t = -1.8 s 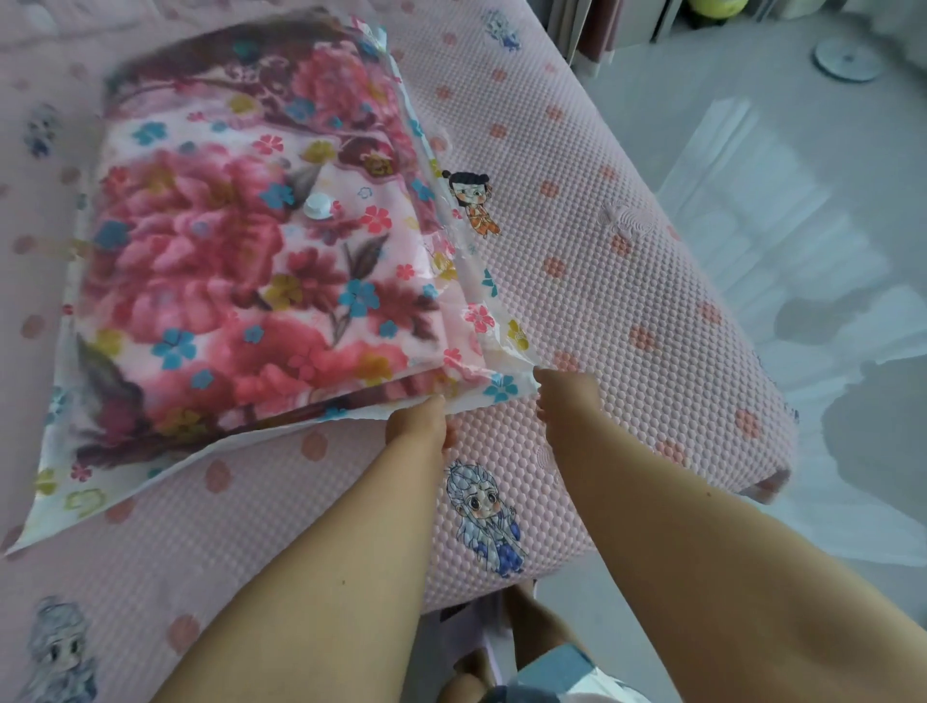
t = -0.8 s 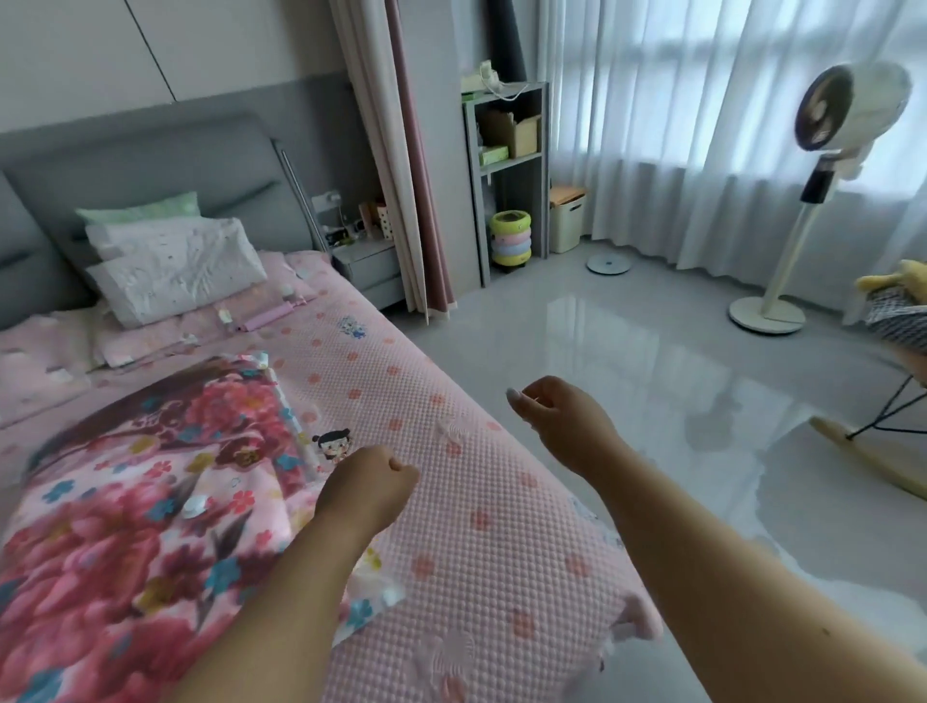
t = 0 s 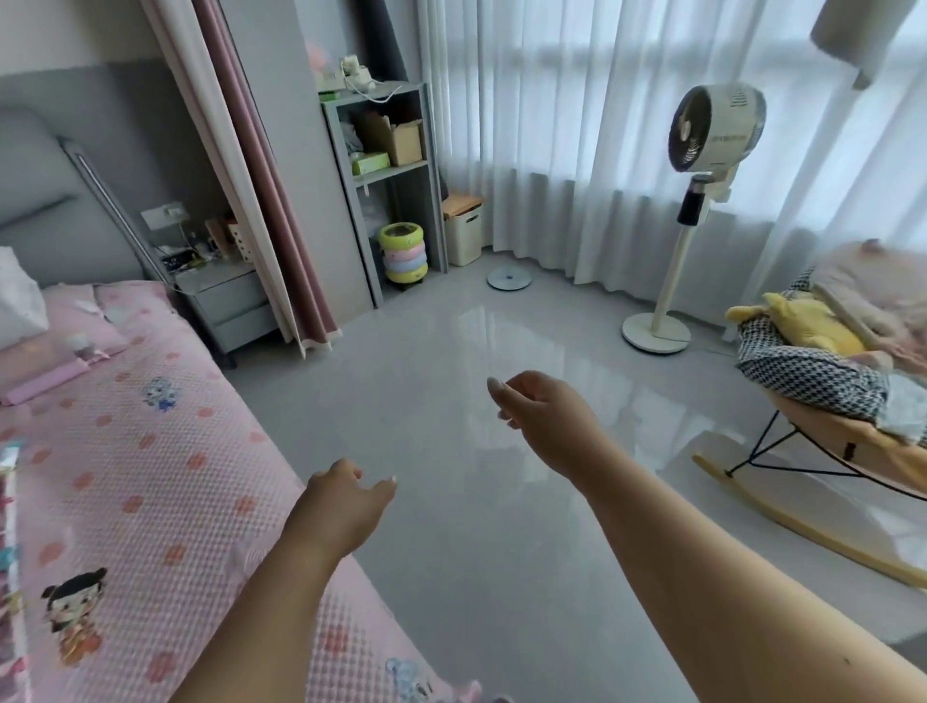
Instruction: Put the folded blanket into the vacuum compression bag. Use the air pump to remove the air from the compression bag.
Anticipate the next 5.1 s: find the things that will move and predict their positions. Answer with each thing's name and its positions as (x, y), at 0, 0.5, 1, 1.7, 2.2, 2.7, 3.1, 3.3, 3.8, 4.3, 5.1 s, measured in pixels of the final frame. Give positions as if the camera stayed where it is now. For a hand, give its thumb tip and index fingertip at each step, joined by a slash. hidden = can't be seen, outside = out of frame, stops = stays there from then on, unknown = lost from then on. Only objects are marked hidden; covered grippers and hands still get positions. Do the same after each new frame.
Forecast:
pink hand air pump: (46, 381) (46, 381) (46, 381) (46, 381) (46, 381) (46, 381) (46, 381) (53, 380) (63, 397) (47, 366) (225, 311)
left hand: (392, 472)/(356, 468) (363, 340)/(336, 346) (293, 293)/(264, 307) (140, 281)/(95, 295) (94, 269)/(63, 291) (35, 298)/(13, 321) (21, 322)/(11, 340) (29, 336)/(27, 354) (52, 355)/(53, 374) (27, 322)/(8, 341) (256, 245)/(258, 262)
right hand: (487, 376)/(500, 406) (410, 257)/(417, 280) (316, 219)/(324, 239) (149, 224)/(163, 240) (91, 226)/(111, 239) (39, 281)/(55, 283) (27, 324)/(42, 329) (36, 350)/(45, 352) (54, 370)/(53, 373) (59, 313)/(25, 323) (213, 256)/(214, 271)

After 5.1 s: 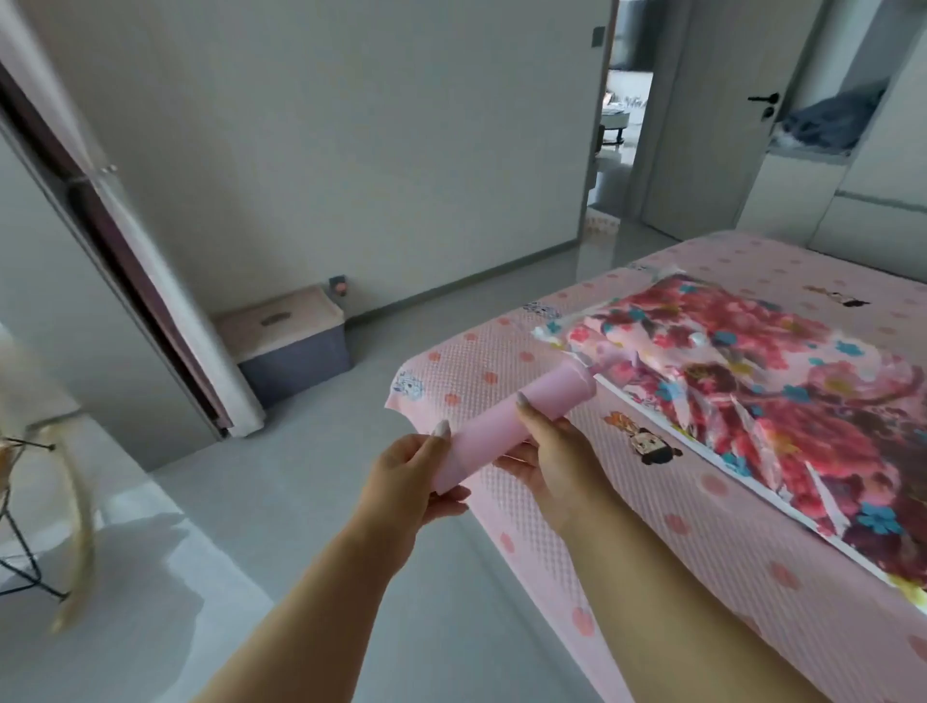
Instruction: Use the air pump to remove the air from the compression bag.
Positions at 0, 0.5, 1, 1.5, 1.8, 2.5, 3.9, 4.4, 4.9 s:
clear vacuum bag with floral blanket: (760, 384) (760, 384) (760, 384) (760, 384) (760, 384) (760, 384) (719, 356) (699, 330) (646, 293)
pink hand air pump: (510, 425) (390, 310) (351, 247) (384, 229) (431, 212) (537, 228) (602, 324) (592, 314) (557, 288)
left hand: (447, 426)/(458, 448) (340, 303)/(347, 314) (317, 234)/(323, 245) (375, 207)/(383, 214) (417, 202)/(424, 209) (528, 194)/(521, 197) (634, 307)/(623, 306) (615, 295)/(614, 294) (579, 271)/(576, 269)
right hand: (510, 403)/(508, 401) (410, 276)/(414, 269) (331, 232)/(345, 218) (376, 206)/(366, 198) (417, 186)/(427, 185) (512, 202)/(527, 215) (616, 296)/(613, 308) (603, 286)/(601, 298) (567, 265)/(565, 270)

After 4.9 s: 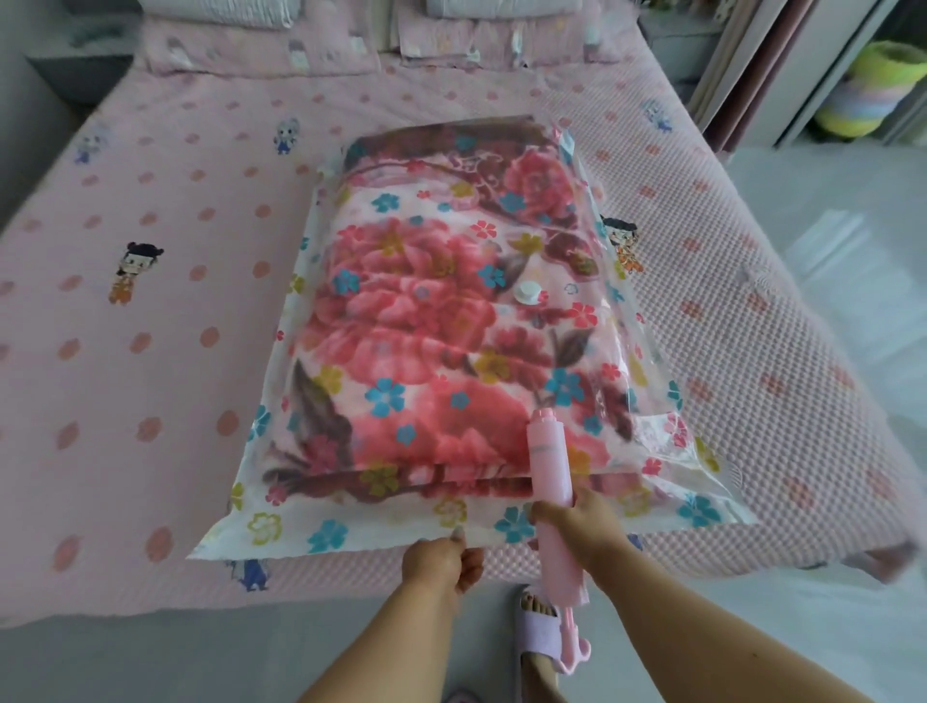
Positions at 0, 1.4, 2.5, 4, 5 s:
clear vacuum bag with floral blanket: (456, 333) (462, 295) (455, 296) stops
pink hand air pump: (555, 510) (575, 305) (478, 319) stops
left hand: (459, 534)/(466, 539) (523, 295)/(525, 287) (493, 284)/(472, 305) stops
right hand: (528, 512)/(543, 500) (547, 294)/(566, 300) (516, 297)/(532, 292) (508, 306)/(532, 288) (521, 308)/(516, 301)

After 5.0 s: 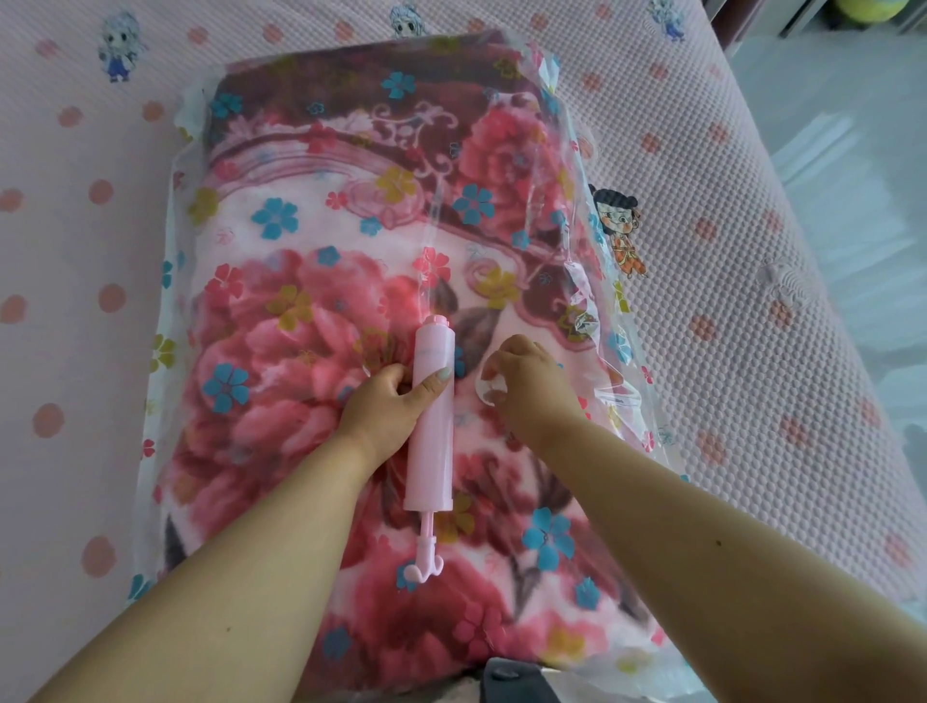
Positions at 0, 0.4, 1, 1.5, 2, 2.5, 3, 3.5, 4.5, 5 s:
pink hand air pump: (430, 420) (432, 420) (450, 415) (525, 371) (537, 308) (533, 320) (522, 322) (531, 326) (522, 323) (529, 373)
small white valve cap: (492, 386) (581, 401) (705, 423) stops
left hand: (447, 367)/(427, 392) (450, 370)/(425, 392) (465, 361)/(435, 397) (484, 320)/(496, 366) (492, 317)/(504, 290) (560, 351)/(552, 286) (556, 354)/(545, 289) (561, 365)/(576, 275) (515, 367)/(533, 294) (537, 348)/(563, 369)
right hand: (494, 385)/(487, 369) (678, 348)/(677, 363) (725, 421)/(722, 412) (509, 417)/(502, 363) (516, 347)/(525, 300) (512, 364)/(511, 311) (505, 387)/(508, 299) (517, 389)/(512, 329) (501, 377)/(511, 316) (603, 392)/(547, 367)

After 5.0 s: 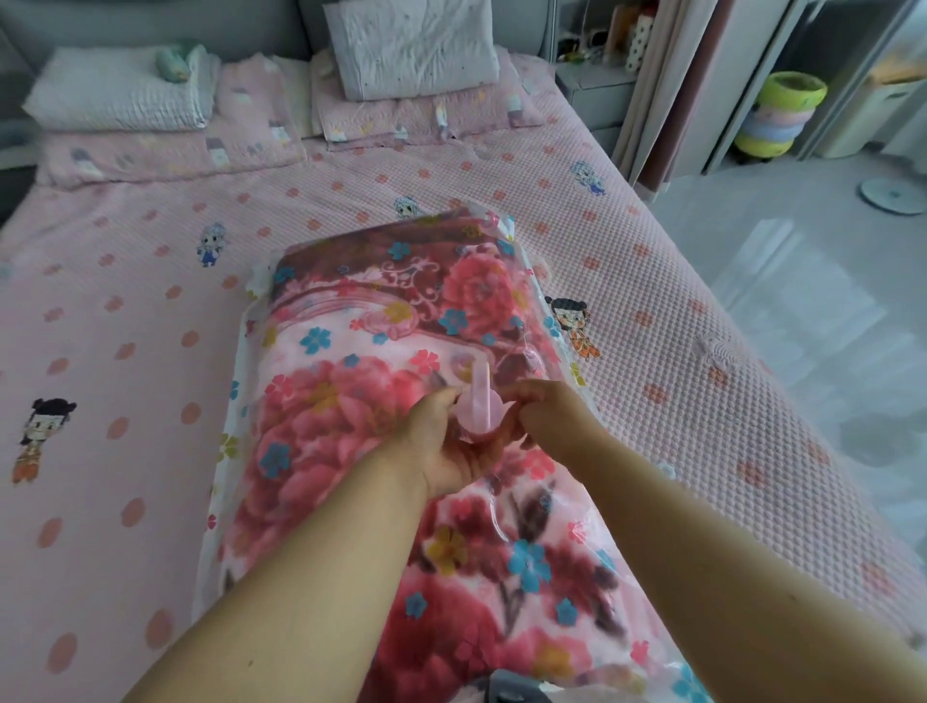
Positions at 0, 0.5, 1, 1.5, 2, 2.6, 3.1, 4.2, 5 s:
pink hand air pump: (479, 412) (500, 462) (518, 488) (511, 492) (508, 488) (514, 494) (515, 507) (518, 500) (507, 498)
left hand: (481, 394)/(504, 409) (494, 426)/(503, 446) (508, 441)/(536, 486) (497, 445)/(523, 482) (483, 449)/(534, 523) (499, 446)/(532, 479) (501, 459)/(522, 490) (509, 463)/(548, 528) (512, 462)/(546, 520)
right hand: (530, 420)/(490, 406) (495, 423)/(477, 464) (572, 462)/(578, 551) (577, 494)/(595, 579) (545, 492)/(572, 555) (562, 524)/(606, 590) (564, 561)/(618, 644) (549, 521)/(589, 586) (535, 492)/(562, 542)

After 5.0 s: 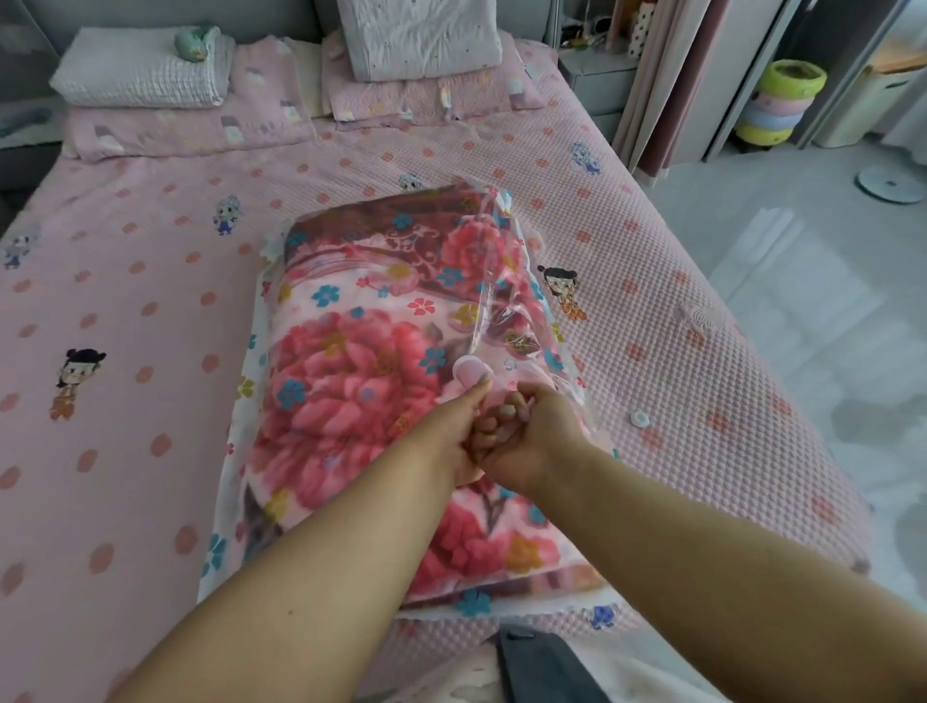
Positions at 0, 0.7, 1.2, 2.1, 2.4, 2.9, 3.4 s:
right hand: (509, 390)/(525, 415) (536, 429)/(570, 472) (516, 404)/(537, 435) (509, 402)/(531, 430) (507, 406)/(530, 438) (505, 403)/(524, 431) (515, 419)/(545, 455)

